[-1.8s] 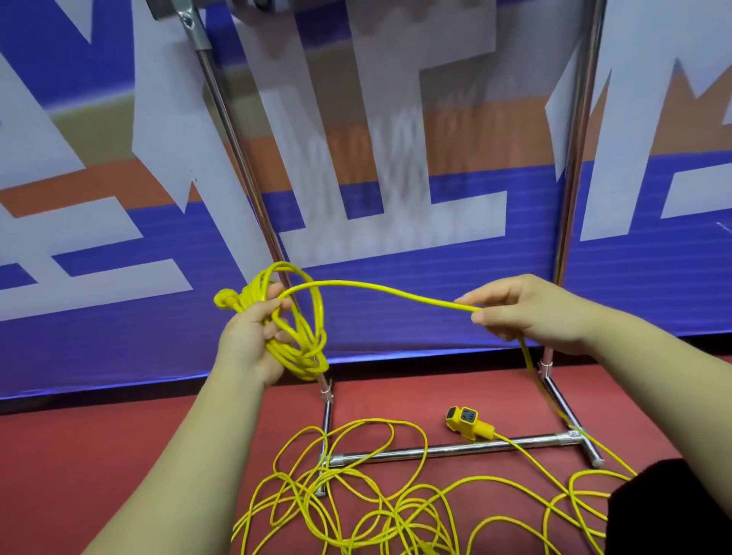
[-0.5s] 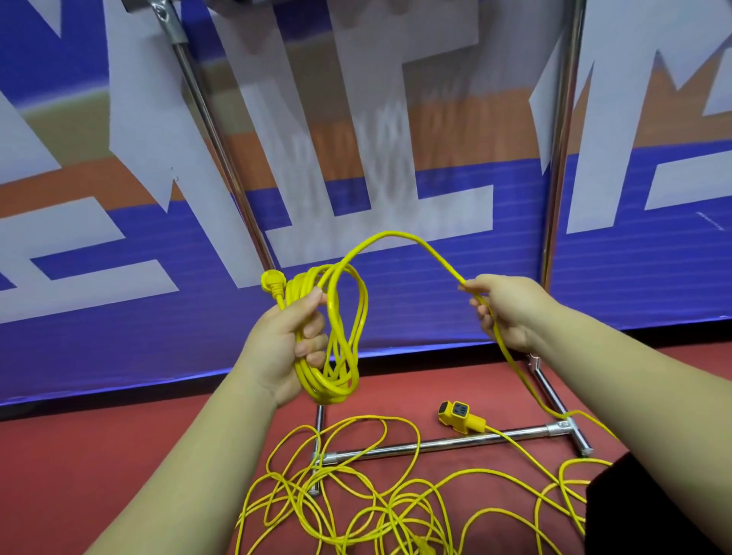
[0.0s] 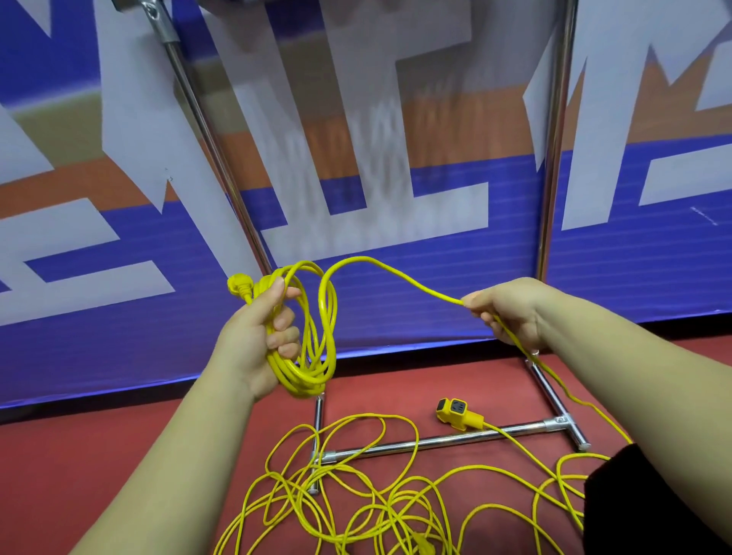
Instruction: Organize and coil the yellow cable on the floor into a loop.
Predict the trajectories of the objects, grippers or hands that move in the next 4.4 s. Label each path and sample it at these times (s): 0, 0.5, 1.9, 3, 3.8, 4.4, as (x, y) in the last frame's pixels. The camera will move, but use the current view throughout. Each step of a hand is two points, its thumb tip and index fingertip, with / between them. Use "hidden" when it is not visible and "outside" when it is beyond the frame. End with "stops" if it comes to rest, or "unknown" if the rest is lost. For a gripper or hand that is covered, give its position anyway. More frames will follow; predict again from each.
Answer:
yellow extension cable: (304, 330) (297, 355) (366, 365) (336, 335) (351, 359) (372, 359)
left hand: (282, 279)/(297, 291) (299, 318)/(308, 324) (383, 336)/(395, 334) (342, 302)/(339, 306) (346, 329)/(351, 328) (337, 332)/(347, 331)
right hand: (468, 306)/(462, 308) (446, 323)/(453, 332) (427, 287)/(419, 274) (393, 335)/(399, 322) (408, 319)/(413, 305) (401, 314)/(379, 271)

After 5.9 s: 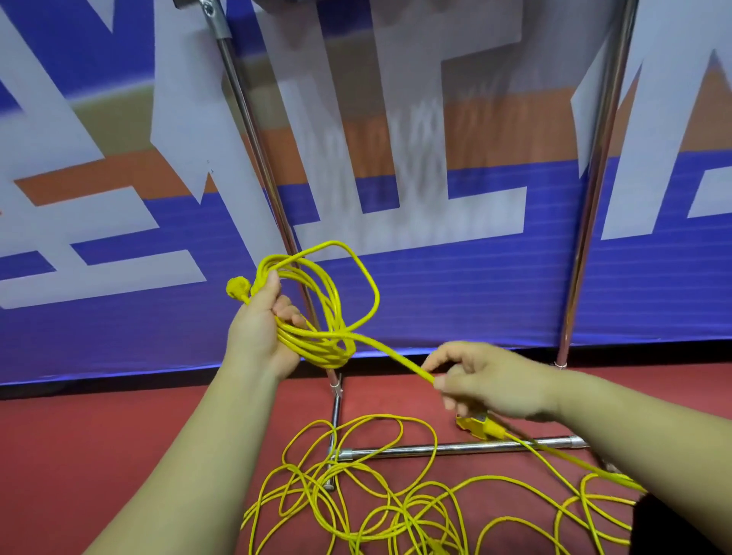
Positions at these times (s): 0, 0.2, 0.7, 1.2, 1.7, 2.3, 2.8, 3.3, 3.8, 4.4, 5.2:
yellow extension cable: (309, 320) (321, 322) (391, 356) (401, 372) (341, 331) (309, 322) (349, 326) (353, 328) (330, 325) (328, 339) (353, 317)
left hand: (273, 272)/(276, 288) (320, 286)/(316, 291) (401, 300)/(401, 317) (405, 299)/(415, 323) (361, 319)/(339, 308) (295, 279)/(294, 288) (347, 307)/(353, 286) (327, 274)/(329, 290) (309, 280)/(321, 277) (338, 309)/(345, 315) (334, 284)/(339, 290)
right hand: (434, 383)/(424, 374) (448, 332)/(450, 339) (442, 319)/(443, 322) (442, 316)/(441, 316) (472, 323)/(471, 325) (479, 351)/(476, 357) (472, 334)/(471, 343) (488, 332)/(488, 332) (497, 337)/(491, 341) (471, 314)/(468, 350) (456, 381)/(478, 385)

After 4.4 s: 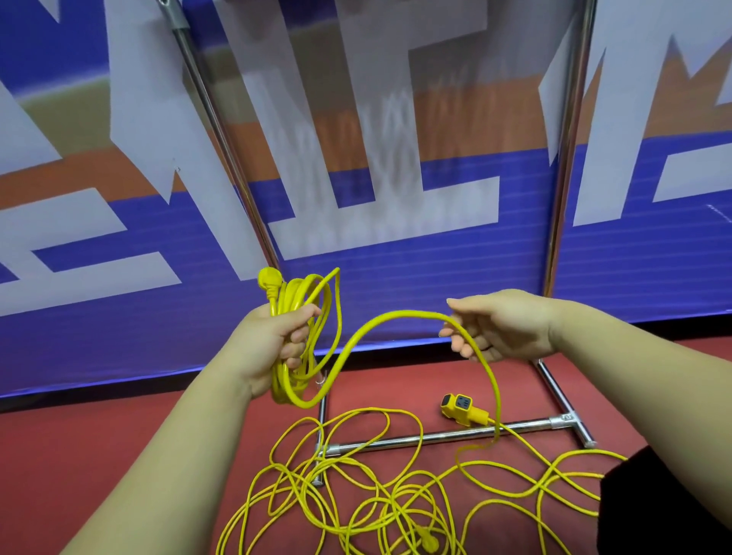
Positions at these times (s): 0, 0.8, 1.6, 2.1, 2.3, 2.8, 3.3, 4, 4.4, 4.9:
yellow extension cable: (303, 338) (327, 314) (369, 359) (381, 371) (383, 368) (389, 354) (390, 364) (413, 373) (416, 370) (339, 317)
left hand: (312, 306)/(320, 312) (303, 281)/(310, 287) (384, 353)/(381, 362) (407, 362)/(396, 376) (407, 355)/(399, 365) (387, 327)/(385, 341) (404, 347)/(400, 359) (429, 344)/(435, 347) (423, 326)/(433, 340) (318, 269)/(329, 276)
right hand: (445, 306)/(444, 341) (434, 372)/(456, 375) (455, 306)/(442, 298) (434, 323)/(428, 314) (438, 326)/(426, 318) (470, 296)/(467, 297) (459, 317)/(451, 308) (424, 297)/(432, 295) (422, 295)/(431, 296) (384, 392)/(398, 375)

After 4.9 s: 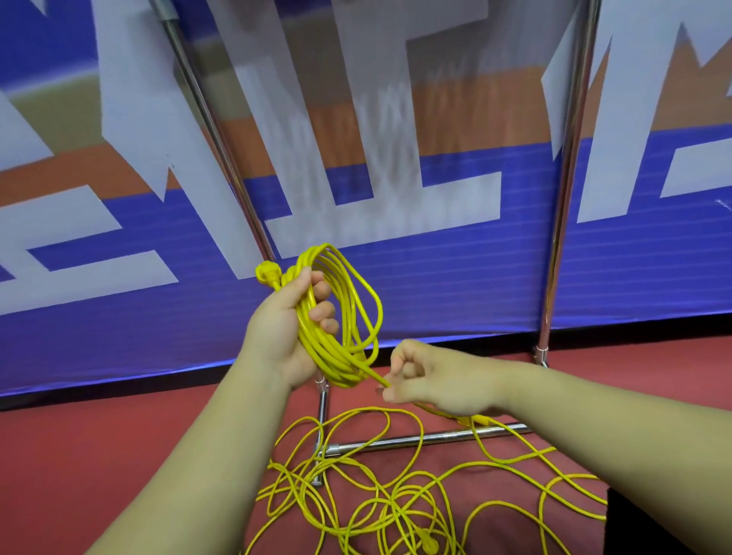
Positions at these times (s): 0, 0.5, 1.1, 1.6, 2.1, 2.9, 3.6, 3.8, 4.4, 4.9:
yellow extension cable: (334, 318) (244, 318) (345, 339) (361, 332) (360, 330) (296, 327) (333, 323) (350, 332) (393, 353) (398, 351)
left hand: (311, 268)/(323, 276) (216, 265)/(222, 269) (372, 327)/(371, 333) (394, 320)/(385, 319) (387, 323)/(384, 319) (311, 286)/(307, 286) (353, 296)/(356, 297) (374, 312)/(374, 309) (423, 345)/(417, 345) (419, 341)/(420, 336)
right hand: (380, 395)/(395, 378) (404, 389)/(413, 393) (425, 337)/(427, 331) (422, 325)/(423, 321) (412, 323)/(416, 310) (443, 331)/(438, 335) (452, 313)/(445, 317) (447, 288)/(442, 291) (430, 287)/(436, 278) (425, 294)/(429, 283)

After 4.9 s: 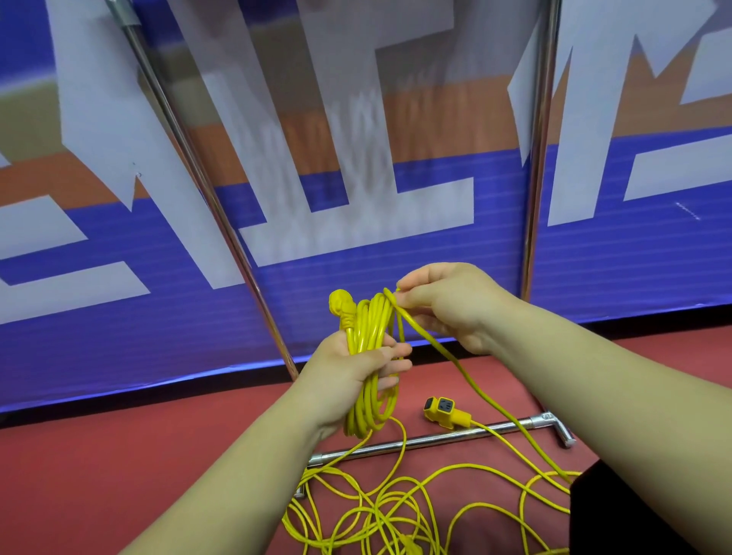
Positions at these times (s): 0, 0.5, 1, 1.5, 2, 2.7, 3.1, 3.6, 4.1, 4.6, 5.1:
yellow extension cable: (371, 360) (375, 362) (370, 358) (301, 330) (225, 339) (317, 352) (352, 345) (364, 339) (363, 338) (366, 334) (261, 307)
left hand: (392, 350)/(393, 344) (387, 343)/(398, 332) (378, 325)/(389, 319) (282, 276)/(299, 279) (186, 276)/(202, 281) (342, 328)/(336, 334) (387, 340)/(371, 331) (395, 340)/(380, 329) (392, 336)/(385, 319) (393, 324)/(384, 322) (263, 275)/(252, 268)
right hand: (397, 302)/(400, 290) (390, 306)/(389, 298) (388, 292)/(376, 287) (372, 368)/(373, 368) (354, 390)/(359, 399) (395, 333)/(404, 328) (390, 314)/(400, 311) (383, 305)/(393, 301) (384, 300)/(394, 294) (390, 297)/(389, 288) (400, 319)/(388, 305)

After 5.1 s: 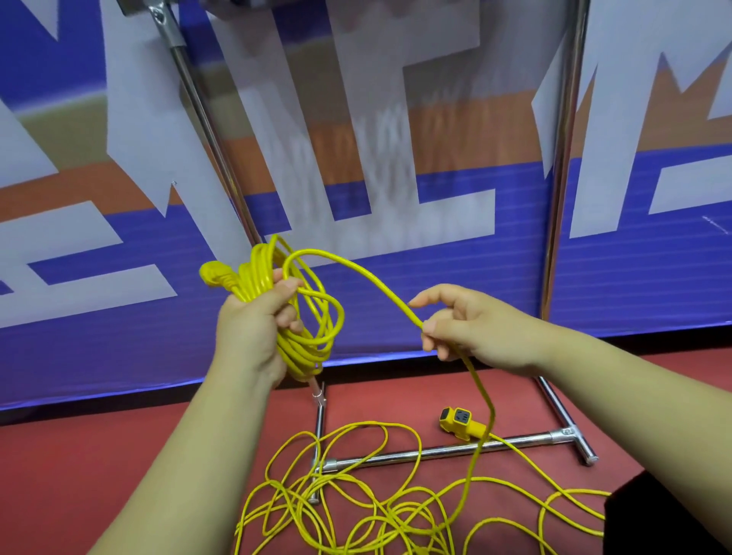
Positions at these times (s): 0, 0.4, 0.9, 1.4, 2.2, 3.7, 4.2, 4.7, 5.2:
yellow extension cable: (292, 311) (227, 327) (258, 335) (335, 334) (330, 326) (386, 363) (359, 343) (291, 317) (271, 324)
left hand: (294, 281)/(284, 274) (223, 293)/(212, 290) (270, 303)/(270, 308) (336, 304)/(340, 313) (310, 292)/(323, 301) (370, 303)/(393, 323) (353, 304)/(355, 315) (256, 272)/(260, 280) (262, 287)/(256, 300)
right hand: (425, 327)/(413, 313) (434, 340)/(429, 341) (449, 351)/(447, 358) (478, 288)/(467, 300) (466, 334)/(456, 343) (408, 333)/(391, 324) (377, 358)/(349, 335) (393, 357)/(374, 338) (420, 362)/(425, 367)

